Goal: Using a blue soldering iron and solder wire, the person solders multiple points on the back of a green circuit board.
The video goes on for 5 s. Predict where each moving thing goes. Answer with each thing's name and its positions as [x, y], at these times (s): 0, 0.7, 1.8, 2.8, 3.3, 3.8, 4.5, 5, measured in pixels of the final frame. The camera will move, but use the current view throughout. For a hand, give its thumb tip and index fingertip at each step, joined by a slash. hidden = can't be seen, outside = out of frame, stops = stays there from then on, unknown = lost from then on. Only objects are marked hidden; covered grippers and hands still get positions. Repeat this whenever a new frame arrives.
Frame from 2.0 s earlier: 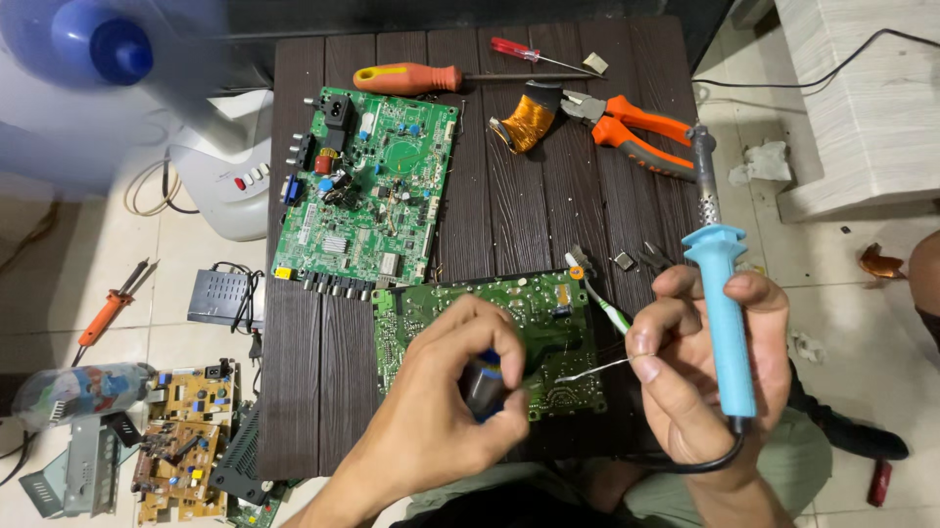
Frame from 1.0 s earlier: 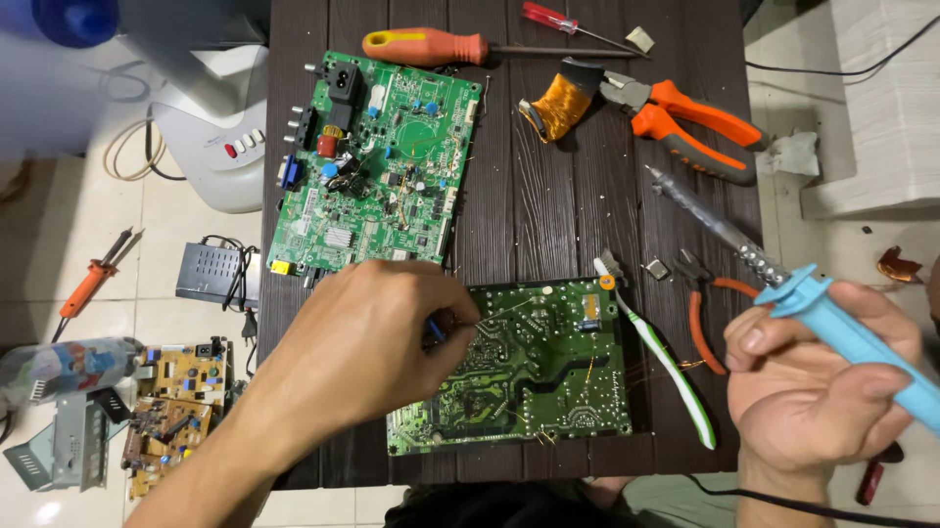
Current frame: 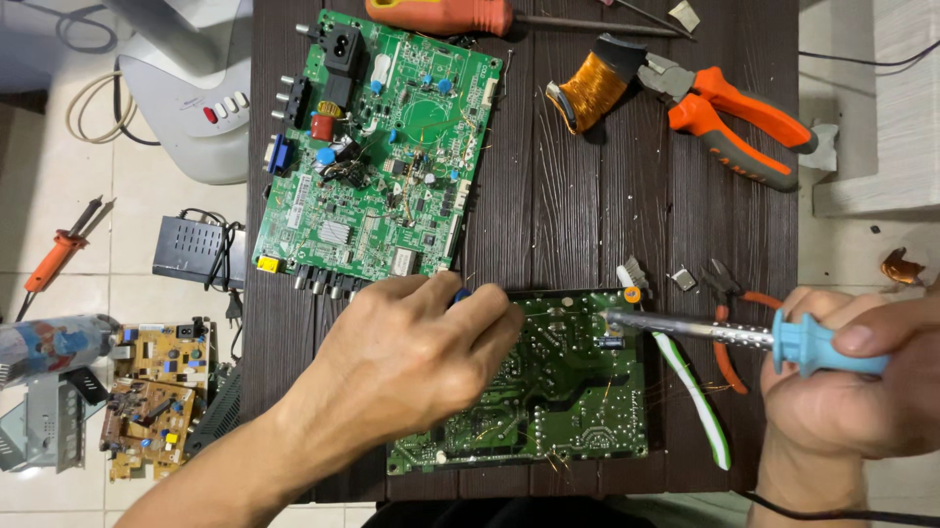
blue soldering iron: [805, 343] [788, 336] [779, 333] [778, 332] [782, 330] [802, 331] [936, 289] [938, 294]
blue spool of solder wire: [461, 298] [472, 299] [479, 299] [481, 300] [483, 300] [475, 300] [448, 309] [467, 316]
left hand: [498, 311]/[494, 322] [510, 307]/[499, 326] [516, 305]/[502, 326] [518, 304]/[497, 331] [522, 305]/[501, 328] [517, 307]/[505, 322] [489, 314]/[493, 320] [517, 332]/[503, 341]
right hand: [930, 336]/[863, 347] [922, 329]/[838, 348] [913, 331]/[829, 343] [913, 329]/[832, 342] [915, 326]/[834, 341] [930, 328]/[855, 338] outside/[937, 307] outside

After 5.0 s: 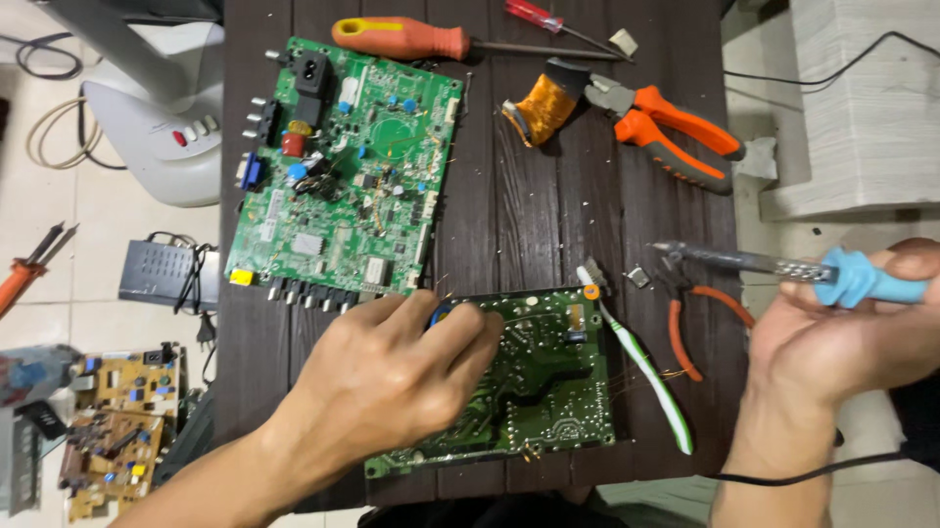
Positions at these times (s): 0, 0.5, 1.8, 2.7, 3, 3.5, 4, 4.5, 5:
blue soldering iron: [855, 279] hidden [712, 311] stops
blue spool of solder wire: [439, 315] [438, 311] [451, 306] [455, 306] stops
left hand: [486, 327]/[474, 337] [463, 322]/[455, 350] [465, 314]/[461, 345] [466, 313]/[462, 344] [471, 316]/[466, 341] [472, 316]/[466, 343] [471, 315]/[466, 343] [474, 315]/[470, 340] [479, 318]/[472, 342]

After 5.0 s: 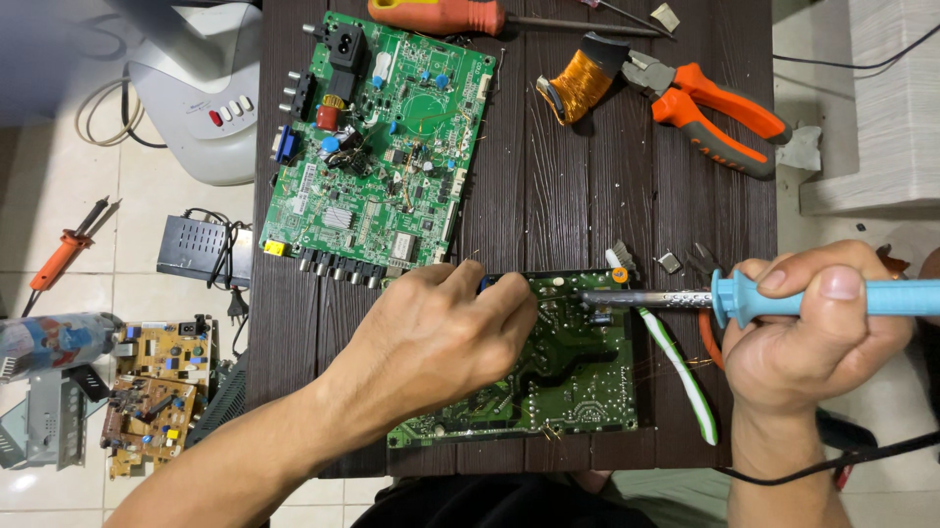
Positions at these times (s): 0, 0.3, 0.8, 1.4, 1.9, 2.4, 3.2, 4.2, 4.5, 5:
blue spool of solder wire: [486, 283] [487, 283] [489, 282] [493, 281] [495, 282] [498, 281] [501, 280] [511, 280] stops
left hand: [502, 295]/[494, 319] [503, 295]/[494, 321] [505, 294]/[495, 321] [509, 291]/[499, 323] [512, 293]/[501, 322] [514, 293]/[501, 325] [520, 294]/[505, 322] [531, 295]/[518, 324] [539, 292]/[535, 314] [539, 300]/[555, 302]

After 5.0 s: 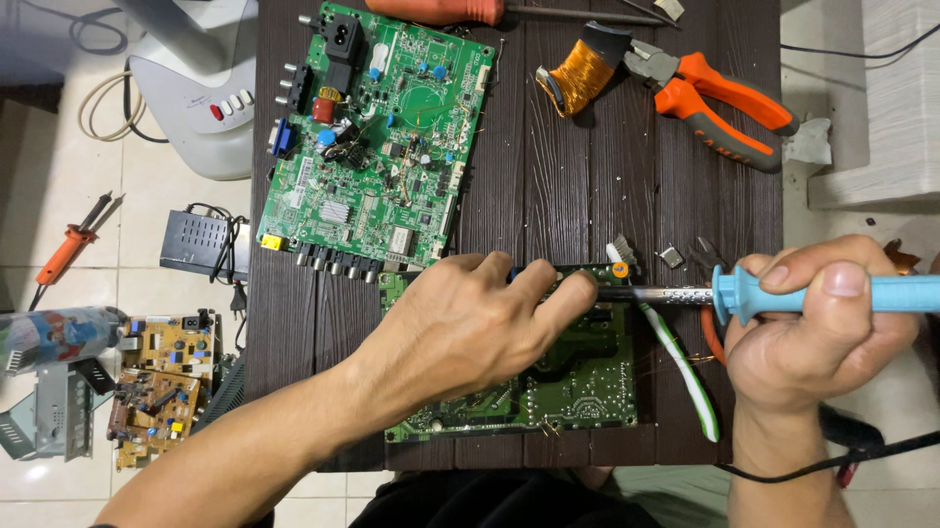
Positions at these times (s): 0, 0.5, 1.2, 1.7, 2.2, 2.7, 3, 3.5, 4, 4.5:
right hand: [843, 266]/[781, 292] [841, 266]/[781, 291] [845, 266]/[784, 294] [846, 266]/[786, 292] [858, 274]/[795, 293] [866, 280]/[802, 296] [855, 276]/[794, 296] [846, 271]/[788, 293] stops

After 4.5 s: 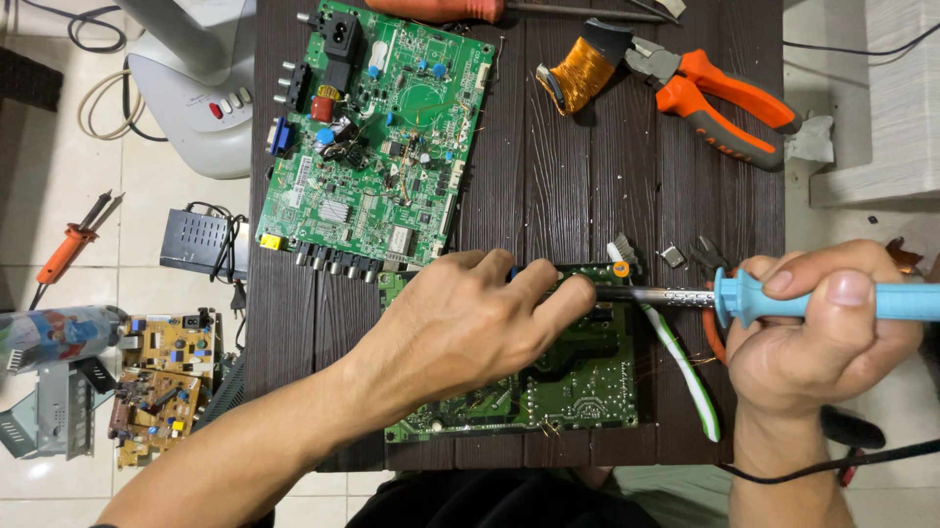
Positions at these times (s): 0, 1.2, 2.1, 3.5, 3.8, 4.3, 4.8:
left hand: [543, 288]/[553, 302] [556, 295]/[564, 304] [562, 294]/[567, 299] [544, 284]/[555, 297] stops

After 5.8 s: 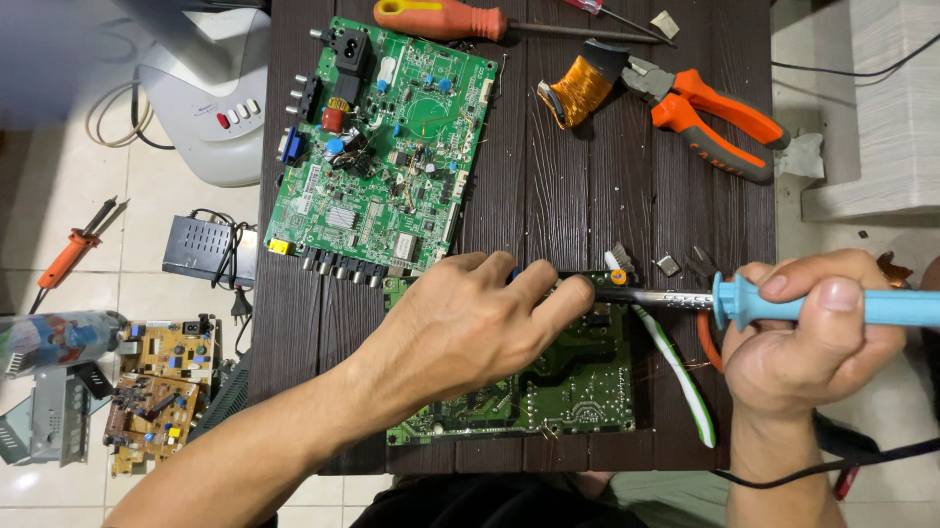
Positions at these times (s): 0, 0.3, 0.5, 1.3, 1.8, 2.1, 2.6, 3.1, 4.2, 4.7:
blue soldering iron: [743, 302] [741, 300] [740, 302] [744, 306] [742, 304] [739, 305] [738, 303] [738, 303] [907, 273] [854, 367]
blue spool of solder wire: [514, 274] [513, 274] [514, 275] [515, 273] [512, 274] [513, 274] [512, 273] [513, 274] [500, 262] [535, 173]
left hand: [556, 291]/[552, 304] [558, 292]/[552, 303] [550, 290]/[551, 304] [546, 289]/[550, 304] [544, 289]/[550, 303] [545, 287]/[550, 303] [543, 290]/[550, 302] [545, 288]/[550, 303] [545, 271]/[542, 229] [534, 206]/[583, 127]
right hand: [836, 280]/[776, 302] [835, 282]/[776, 301] [835, 282]/[775, 302] [836, 285]/[781, 308] [837, 287]/[780, 305] [836, 285]/[778, 305] [831, 287]/[775, 304] [831, 286]/[773, 303] outside [812, 389]/[792, 389]

